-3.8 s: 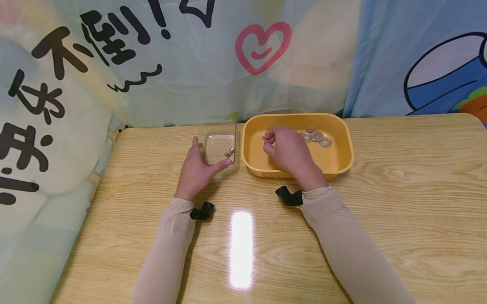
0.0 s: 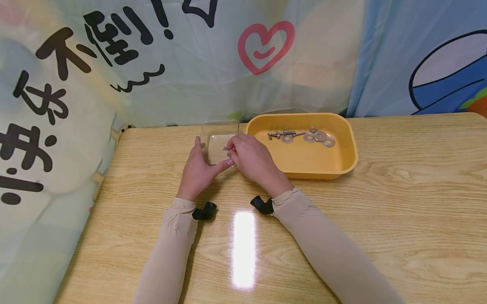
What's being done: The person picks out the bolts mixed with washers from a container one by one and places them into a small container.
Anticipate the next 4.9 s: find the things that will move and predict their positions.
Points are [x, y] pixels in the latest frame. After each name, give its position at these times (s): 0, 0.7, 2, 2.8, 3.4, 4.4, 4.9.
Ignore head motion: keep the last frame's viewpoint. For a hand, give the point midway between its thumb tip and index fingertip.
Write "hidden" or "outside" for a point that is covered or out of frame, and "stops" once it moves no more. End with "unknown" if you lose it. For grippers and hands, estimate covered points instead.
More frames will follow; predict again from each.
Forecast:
right hand: [246, 151] [247, 151] [265, 144] [278, 139] [287, 137] [299, 138] [301, 140]

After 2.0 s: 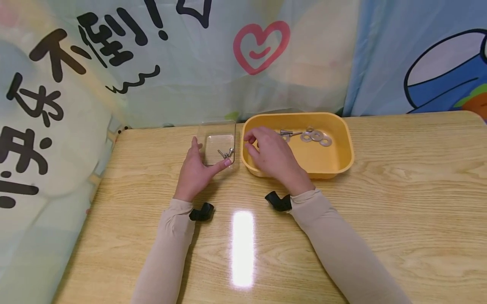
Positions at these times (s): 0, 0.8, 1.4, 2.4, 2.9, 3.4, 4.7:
right hand: [262, 144] [275, 139] [284, 137] [296, 138] [298, 140] [299, 140] [305, 146]

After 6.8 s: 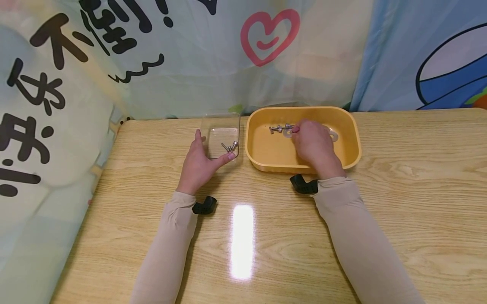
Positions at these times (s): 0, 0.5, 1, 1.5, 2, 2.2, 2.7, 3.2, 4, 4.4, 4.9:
thin silver bolt: [291, 133] [285, 129] [281, 127] [276, 127] [271, 129] [268, 130] [263, 132] [256, 134] [242, 138] [236, 140] [231, 143]
right hand: [308, 135] [302, 133] [297, 132] [292, 130] [287, 132] [284, 132] [279, 134] [272, 136] [259, 140] [255, 142] [249, 144]

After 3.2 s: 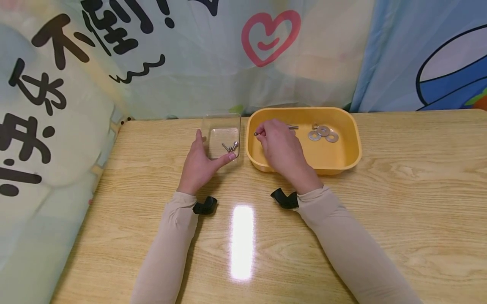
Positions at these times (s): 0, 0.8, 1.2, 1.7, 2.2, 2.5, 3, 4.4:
thin silver bolt: [256, 134] [243, 138] [237, 141] [231, 143] [228, 145] [228, 145] [228, 146] [221, 145]
right hand: [273, 136] [260, 141] [255, 143] [249, 144] [246, 146] [245, 146] [246, 147] [253, 143]

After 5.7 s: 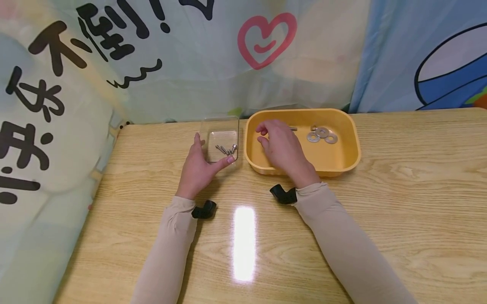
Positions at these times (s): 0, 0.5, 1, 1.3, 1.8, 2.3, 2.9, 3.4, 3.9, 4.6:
thick silver bolt: [275, 131] [275, 131] [275, 131] [275, 131] [275, 131] [276, 132] [278, 136] [280, 140] [280, 140] [274, 135]
right hand: [273, 137] [279, 136] [283, 136] [286, 136] [290, 136] [291, 137] [292, 142] [294, 142] [296, 146] [292, 138]

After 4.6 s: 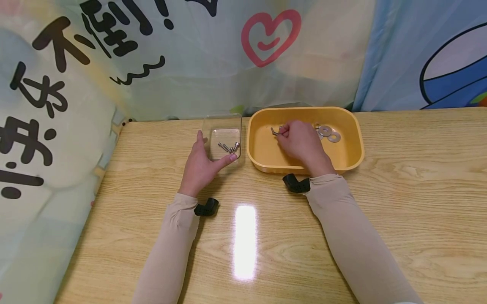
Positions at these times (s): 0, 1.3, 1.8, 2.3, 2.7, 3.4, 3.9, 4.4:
thick silver bolt: [277, 133] [259, 128] [249, 132] [240, 136] [235, 141] [234, 149] [217, 155] [217, 155]
right hand: [294, 137] [276, 132] [266, 135] [257, 140] [253, 144] [252, 146] [252, 146] [254, 141]

